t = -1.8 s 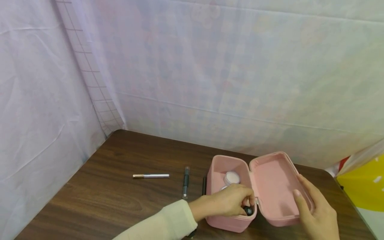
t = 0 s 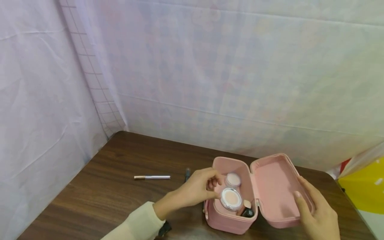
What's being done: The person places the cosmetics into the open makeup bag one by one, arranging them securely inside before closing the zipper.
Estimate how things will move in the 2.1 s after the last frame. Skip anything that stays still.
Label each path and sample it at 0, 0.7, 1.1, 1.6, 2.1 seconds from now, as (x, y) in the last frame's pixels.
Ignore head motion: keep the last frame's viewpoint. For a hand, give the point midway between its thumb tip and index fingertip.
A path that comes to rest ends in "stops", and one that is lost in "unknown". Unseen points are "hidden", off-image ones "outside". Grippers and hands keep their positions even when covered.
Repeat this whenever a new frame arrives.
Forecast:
left hand: (225, 189) (205, 183) (197, 178) (197, 179) (193, 180)

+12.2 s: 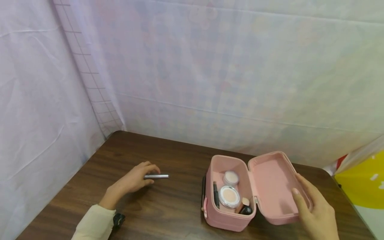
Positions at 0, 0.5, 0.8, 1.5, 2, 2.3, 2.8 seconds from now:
silver makeup pen with gold end: (151, 177) (151, 177) (151, 177) (151, 182) (152, 184) stops

